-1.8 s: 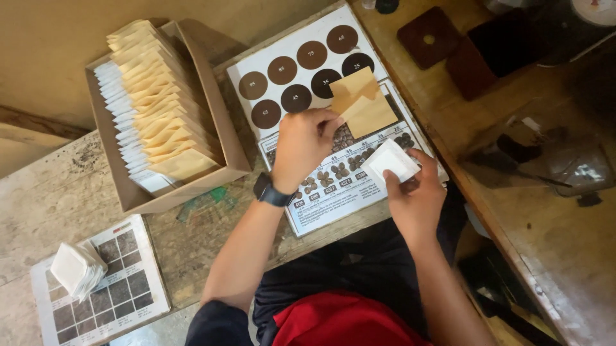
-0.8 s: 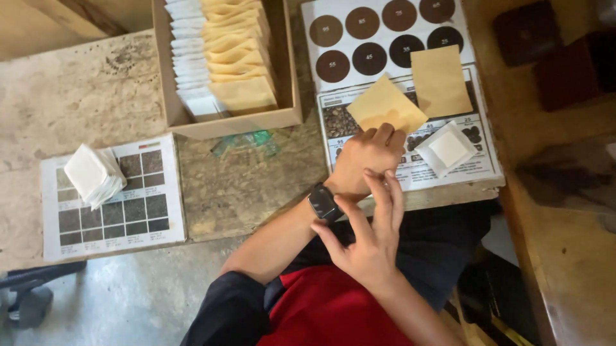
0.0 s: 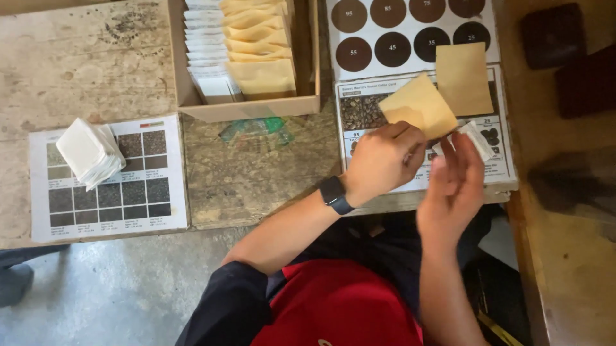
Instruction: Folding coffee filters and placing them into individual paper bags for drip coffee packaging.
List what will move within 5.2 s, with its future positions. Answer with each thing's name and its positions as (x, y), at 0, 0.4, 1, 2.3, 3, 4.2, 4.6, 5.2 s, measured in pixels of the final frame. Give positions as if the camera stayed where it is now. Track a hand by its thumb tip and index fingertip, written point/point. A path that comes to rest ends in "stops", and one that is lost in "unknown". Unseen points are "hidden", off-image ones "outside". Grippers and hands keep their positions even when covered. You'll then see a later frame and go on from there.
tan paper bag: (418, 109) (405, 123) (408, 126) (412, 121) (420, 126) (402, 159) (406, 156) (391, 134)
left hand: (419, 145)/(420, 145) (435, 163)/(429, 156) (433, 165)/(432, 158) (433, 151)/(435, 151) (426, 126)/(414, 115) (403, 115)/(413, 98) (387, 100)/(406, 94) (383, 96)/(400, 98)
right hand: (440, 160)/(464, 137) (454, 161)/(445, 152) (450, 164)/(446, 153) (451, 155)/(453, 159) (450, 155)/(444, 150) (413, 165)/(410, 150) (420, 166)/(417, 154) (454, 175)/(464, 166)

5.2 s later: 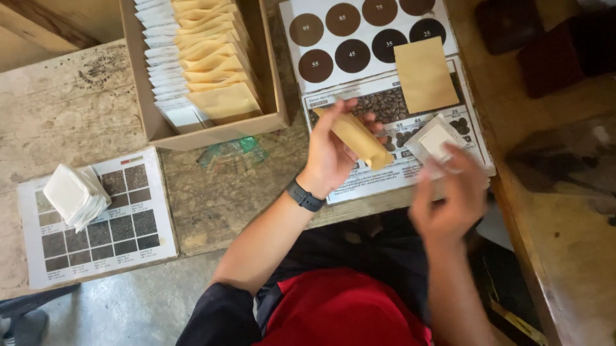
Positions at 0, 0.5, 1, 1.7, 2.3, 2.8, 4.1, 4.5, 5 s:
tan paper bag: (354, 137) (358, 138) (354, 135) (353, 133) (355, 136) (384, 133) (389, 141) (385, 141) (395, 113)
white drip coffee filter: (436, 142) (436, 145) (452, 142) (393, 168) (388, 172) (448, 155) (449, 158) (441, 158) (440, 148)
left hand: (339, 103)/(357, 101) (331, 99)/(357, 107) (323, 98)/(356, 110) (326, 97)/(355, 111) (330, 100)/(359, 111) (352, 111)/(358, 91) (355, 111)/(361, 113) (353, 110)/(359, 112) (413, 155)/(399, 147)
right hand: (421, 168)/(429, 158) (423, 159)/(453, 121) (444, 150)/(455, 139) (389, 156)/(394, 167) (381, 157)/(377, 154) (420, 150)/(432, 139) (425, 142)/(428, 134) (423, 149)/(422, 132) (424, 140)/(442, 118)

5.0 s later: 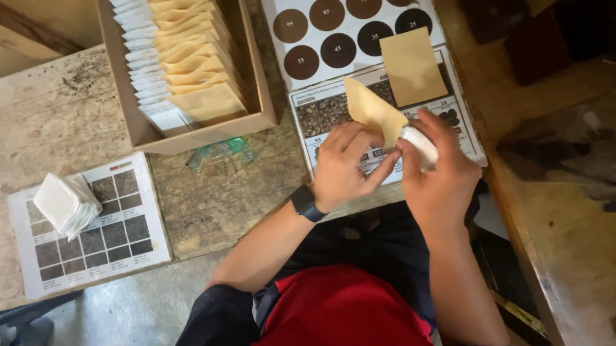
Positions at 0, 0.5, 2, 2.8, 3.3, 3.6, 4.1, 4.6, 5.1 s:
tan paper bag: (374, 111) (361, 113) (362, 119) (325, 154) (294, 125) (251, 111) (236, 97) (190, 112) (200, 116)
white drip coffee filter: (418, 145) (403, 154) (380, 149) hidden hidden hidden hidden hidden hidden
left hand: (395, 152)/(381, 145) (377, 143)/(372, 149) (375, 147)/(371, 153) (325, 174)/(329, 183) (210, 124)/(210, 115) (220, 138)/(216, 144) (222, 156)/(212, 142) (191, 145)/(193, 144) (146, 109)/(156, 118)
right hand: (405, 136)/(421, 113) (391, 146)/(415, 129) (387, 147)/(390, 153) (355, 204)/(330, 159) (327, 127)/(316, 125) (279, 110)/(271, 111) (261, 96)/(258, 99) (212, 102)/(196, 103) (215, 119)/(205, 117)

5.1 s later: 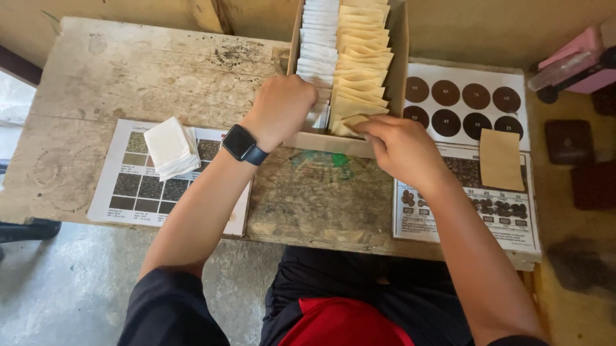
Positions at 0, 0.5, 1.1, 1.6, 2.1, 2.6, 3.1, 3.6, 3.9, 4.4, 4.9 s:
white drip coffee filter: (316, 115) (317, 114) (320, 114) (390, 171) (482, 214) (518, 225) (514, 225) (511, 225) (516, 225) (542, 225) (542, 225)
tan paper bag: (501, 161) (501, 161) (501, 161) (501, 161) (501, 161) (496, 145) (498, 148) (503, 150) (517, 144) (492, 190) (481, 205)
tan paper bag: hidden hidden hidden hidden hidden (525, 180) (525, 180) (525, 180) (555, 159) (532, 152) (532, 152)
left hand: (296, 101)/(299, 111) (302, 115)/(303, 105) (304, 109)/(304, 109) (366, 153)/(369, 174) (482, 187)/(481, 182) (483, 181)/(483, 173) (484, 174)/(482, 173) (487, 170)/(486, 172) (495, 166)/(494, 167) (499, 226)/(500, 224) (501, 235)/(498, 227)
right hand: (369, 134)/(356, 129) (385, 136)/(379, 124) (408, 144)/(402, 134) (392, 209)/(433, 151) (485, 229)/(500, 221) (510, 237)/(541, 226) (507, 236)/(536, 227) (504, 234)/(532, 227) (511, 231)/(542, 224) (493, 228)/(496, 217) (483, 238)/(485, 229)

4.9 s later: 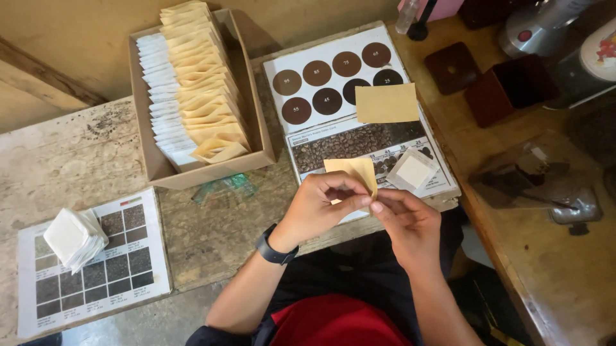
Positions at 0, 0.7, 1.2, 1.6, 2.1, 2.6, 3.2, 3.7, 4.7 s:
tan paper bag: (351, 177) (338, 179) (359, 174) (358, 187) (358, 182) (362, 190) (365, 191) (376, 187) (378, 179)
left hand: (373, 200)/(370, 193) (368, 203)/(370, 205) (381, 208)/(364, 190) (349, 156)/(354, 145) (353, 158)/(373, 147) (357, 171)/(357, 141) (363, 165)/(365, 142) (355, 143)/(369, 145) (366, 129)/(370, 140)
right hand: (373, 205)/(374, 194) (382, 199)/(371, 192) (388, 193)/(386, 193) (375, 210)/(375, 220) (378, 207)/(373, 211) (373, 208)/(373, 187) (387, 210)/(376, 191) (398, 209)/(394, 214) (381, 185)/(381, 178)

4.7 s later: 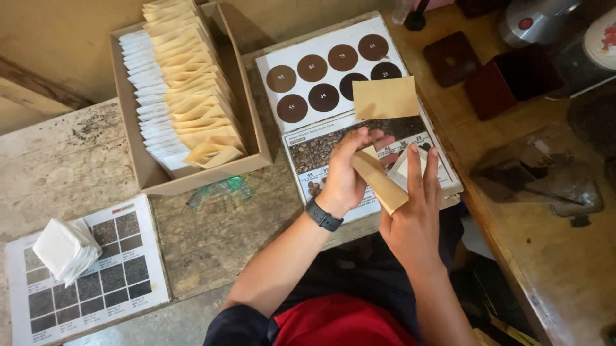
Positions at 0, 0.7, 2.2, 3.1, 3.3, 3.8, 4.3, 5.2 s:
white drip coffee filter: (410, 167) (410, 167) (430, 176) (405, 175) (438, 165) (458, 172) (445, 171) (419, 179)
tan paper bag: (378, 180) (379, 175) (359, 156) (365, 155) (386, 153) (395, 157) (394, 155) (373, 158)
left hand: (364, 128)/(369, 139) (381, 148)/(382, 134) (342, 122)/(355, 135) (339, 123)/(365, 139) (367, 127)/(378, 133) (378, 142)/(372, 125) (398, 145)/(372, 134) (393, 167)/(385, 172)
right hand: (381, 186)/(382, 179) (375, 190)/(390, 191) (418, 183)/(434, 177) (387, 169)/(395, 159) (413, 161)/(429, 154) (438, 154)/(447, 143) (424, 154)/(437, 146) (407, 159)/(405, 155)

